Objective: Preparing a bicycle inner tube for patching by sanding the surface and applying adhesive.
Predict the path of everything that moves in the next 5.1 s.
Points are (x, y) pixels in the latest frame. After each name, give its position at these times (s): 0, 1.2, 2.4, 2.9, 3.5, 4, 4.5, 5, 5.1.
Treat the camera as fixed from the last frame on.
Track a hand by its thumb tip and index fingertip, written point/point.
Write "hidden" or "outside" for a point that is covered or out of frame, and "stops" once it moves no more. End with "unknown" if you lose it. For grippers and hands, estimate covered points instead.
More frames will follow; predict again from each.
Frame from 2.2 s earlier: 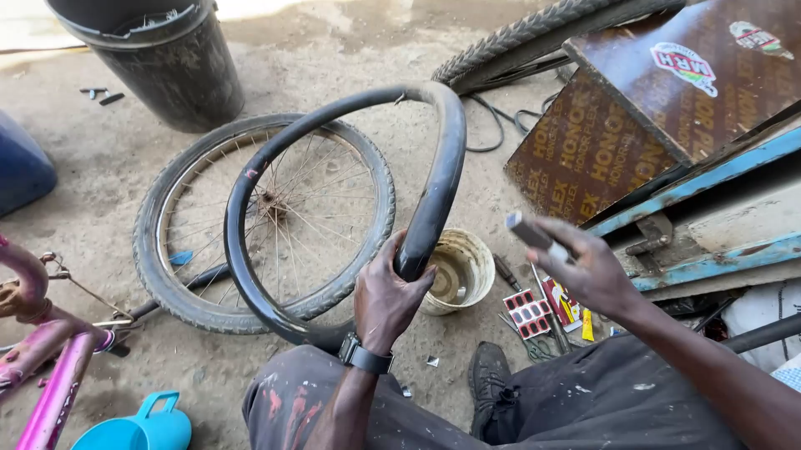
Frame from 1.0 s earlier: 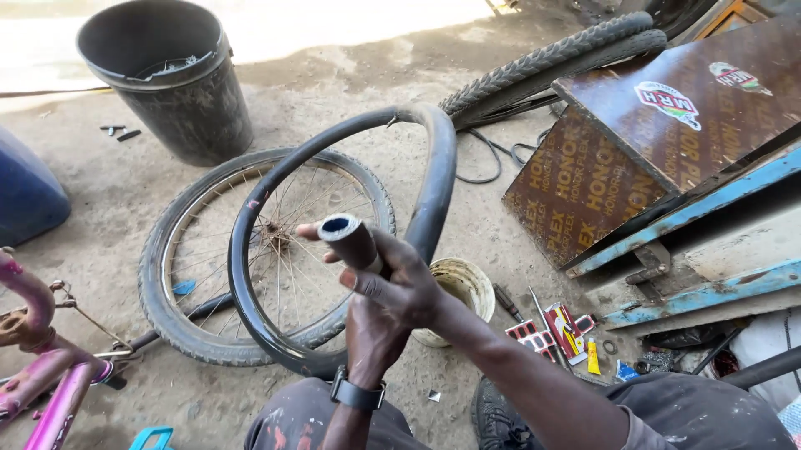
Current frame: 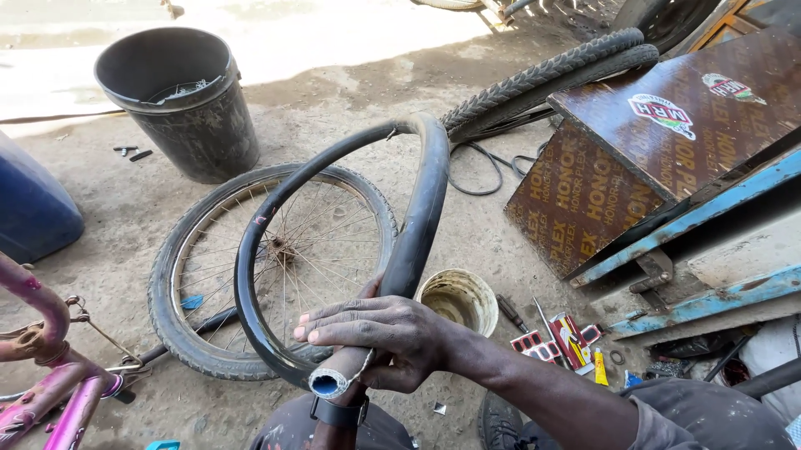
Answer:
black bicycle inner tube: (425, 206) (410, 194) (409, 204) (415, 204) (417, 206) (412, 206) (416, 213) (428, 215) (426, 214)
sandpaper-wrapped pipe: (340, 371) (588, 379) (487, 249) (483, 253) (478, 264) (464, 263) (436, 272) (419, 280) (422, 281)
left hand: (387, 321)/(384, 280) (421, 298)/(388, 268) (435, 304)/(391, 264) (436, 303)/(383, 258) (433, 307)/(391, 268) (423, 308)/(389, 266) (424, 309)/(392, 266) (429, 309)/(405, 274) (430, 309)/(402, 271)
right hand: (355, 388)/(318, 343) (607, 404)/(580, 375) (484, 266)/(468, 226) (481, 272)/(468, 238) (473, 285)/(463, 238) (454, 274)/(451, 241) (434, 281)/(428, 256) (421, 288)/(410, 265) (427, 288)/(418, 267)

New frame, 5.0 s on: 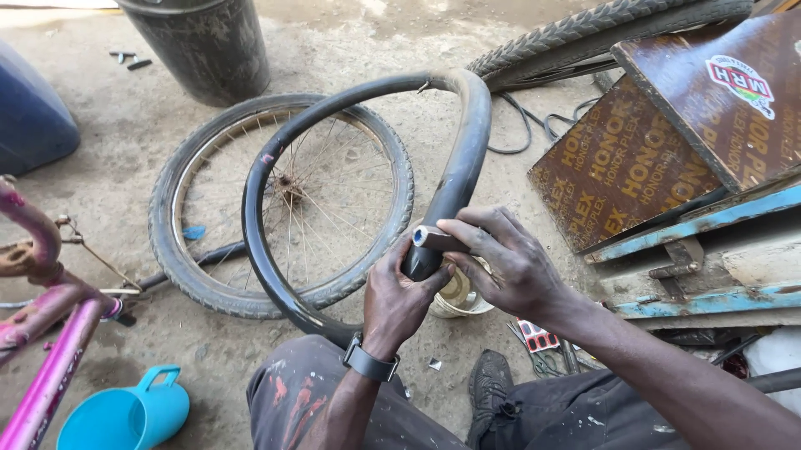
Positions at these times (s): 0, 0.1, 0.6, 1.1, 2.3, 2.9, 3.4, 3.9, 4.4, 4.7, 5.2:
sandpaper-wrapped pipe: (448, 241) (452, 242) (457, 254) (434, 263) (442, 261) (450, 256) (428, 265) (494, 237) (480, 239) (495, 228) (470, 240)
right hand: (449, 250)/(441, 224) (456, 250)/(450, 226) (462, 268)/(452, 238) (444, 277)/(433, 247) (455, 274)/(446, 244) (463, 270)/(452, 240) (449, 278)/(440, 247) (485, 246)/(487, 216) (479, 247)/(479, 220) (479, 245)/(478, 217) (466, 248)/(464, 222)

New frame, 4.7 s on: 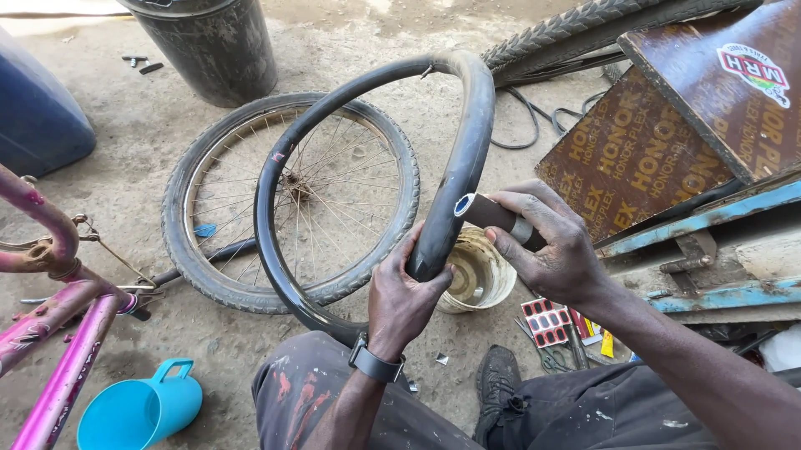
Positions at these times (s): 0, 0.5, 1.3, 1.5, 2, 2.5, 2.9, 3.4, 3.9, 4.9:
black bicycle inner tube: (467, 156) (472, 160) (461, 154) (472, 145) (414, 142) (381, 136) (402, 132) (379, 132) (406, 131) (437, 154)
sandpaper-wrapped pipe: (498, 219) (473, 231) (454, 237) (434, 230) (468, 213) (387, 238) (377, 242) (381, 251) (379, 250) (392, 259)
left hand: (451, 272)/(428, 223) (455, 273)/(432, 228) (447, 263)/(426, 226) (451, 260)/(433, 238) (418, 265)/(387, 224) (394, 267)/(376, 243) (401, 270)/(386, 249) (385, 264)/(371, 243) (398, 267)/(374, 236) (418, 275)/(400, 259)
right hand: (482, 236)/(481, 208) (469, 240)/(466, 213) (458, 253)/(448, 218) (448, 242)/(439, 220) (456, 224)/(458, 187) (390, 247)/(377, 222) (379, 253)/(364, 227) (380, 256)/(368, 229) (393, 256)/(380, 231) (409, 263)/(394, 241)

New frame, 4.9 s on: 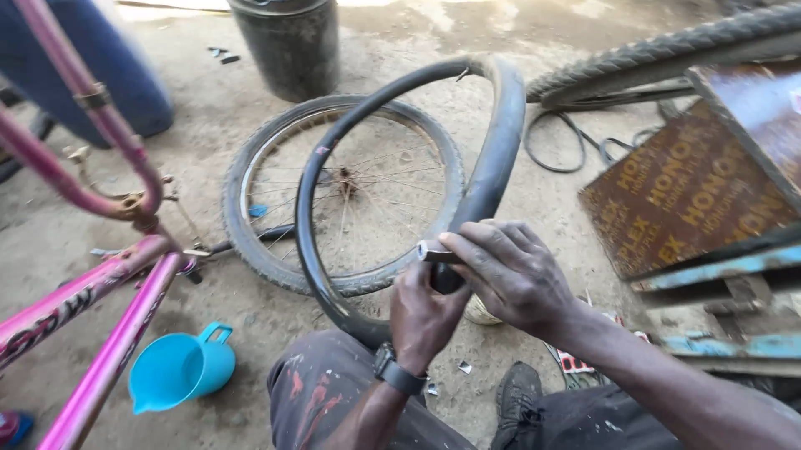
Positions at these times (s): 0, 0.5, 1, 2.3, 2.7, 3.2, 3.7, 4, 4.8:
black bicycle inner tube: (496, 162) (505, 167) (513, 161) (514, 164) (510, 163) (496, 168) stops
sandpaper-wrapped pipe: (444, 252) (524, 225) (505, 242) (477, 236) (467, 254) (458, 255) (464, 255) (485, 241) (481, 227)
left hand: (462, 275)/(446, 258) (468, 286)/(454, 236) (471, 285)/(451, 230) (481, 271)/(452, 228) (481, 270)/(450, 229) (474, 274)/(444, 232) (477, 273)/(447, 229) (475, 267)/(441, 227) (465, 271)/(447, 230)
right hand: (459, 259)/(449, 236) (522, 236)/(517, 204) (497, 257)/(495, 218) (479, 253)/(476, 220) (478, 260)/(470, 230) (467, 259)/(461, 231) (472, 259)/(468, 227) (487, 257)/(482, 227) (474, 237)/(468, 218)

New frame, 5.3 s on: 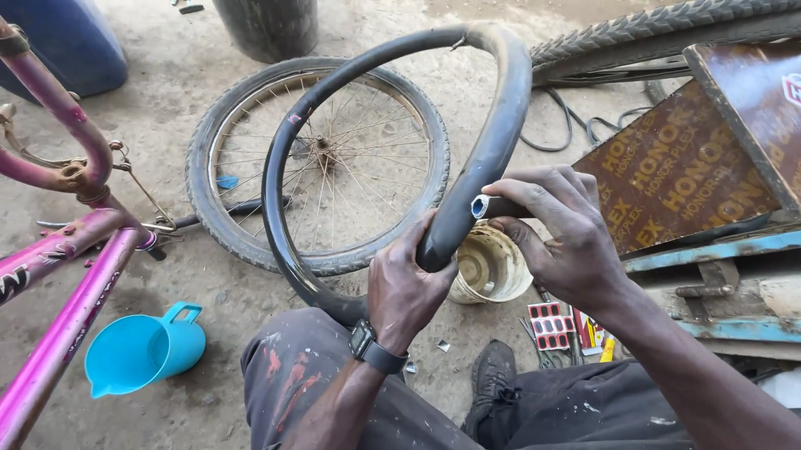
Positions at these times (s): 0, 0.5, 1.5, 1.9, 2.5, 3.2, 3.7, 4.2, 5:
black bicycle inner tube: (497, 140) (495, 139) (507, 138) (511, 144) (515, 150) (511, 148) (509, 143) (502, 150) (506, 136)
sandpaper-wrapped pipe: (504, 207) (505, 209) (473, 217) (472, 223) (474, 234) (479, 225) (473, 222) (476, 228) (513, 206)
right hand: (490, 217)/(487, 185) (494, 218)/(490, 191) (472, 226)/(460, 204) (469, 234)/(460, 212) (474, 234)/(463, 213) (487, 234)/(469, 208) (482, 233)/(463, 211) (482, 235)/(473, 206) (499, 221)/(497, 187)

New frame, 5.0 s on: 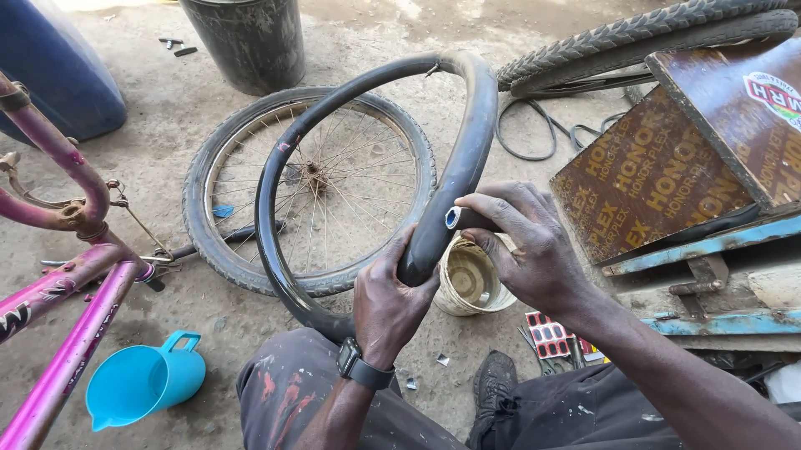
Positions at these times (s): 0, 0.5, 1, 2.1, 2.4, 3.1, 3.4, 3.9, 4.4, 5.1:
black bicycle inner tube: (469, 154) (471, 157) (483, 146) (476, 155) (474, 159) (462, 143) (461, 149) (459, 152) (469, 153) (446, 137)
sandpaper-wrapped pipe: (477, 219) (456, 228) (457, 227) (449, 235) (442, 234) (494, 224) (477, 235) (457, 243) (452, 252) (440, 227)
left hand: (438, 272)/(417, 226) (435, 272)/(418, 226) (442, 271)/(419, 217) (440, 272)/(418, 217) (436, 271)/(415, 216) (434, 263)/(411, 215) (432, 263)/(411, 216) (431, 264)/(412, 219) (432, 268)/(415, 219) (423, 263)/(402, 211)
right hand: (466, 233)/(460, 202) (448, 237)/(443, 210) (455, 251)/(447, 211) (443, 250)/(444, 215) (438, 250)/(439, 214) (474, 233)/(485, 201) (458, 243)/(462, 210) (441, 244)/(448, 214) (435, 252)/(441, 227) (427, 241)/(442, 210)

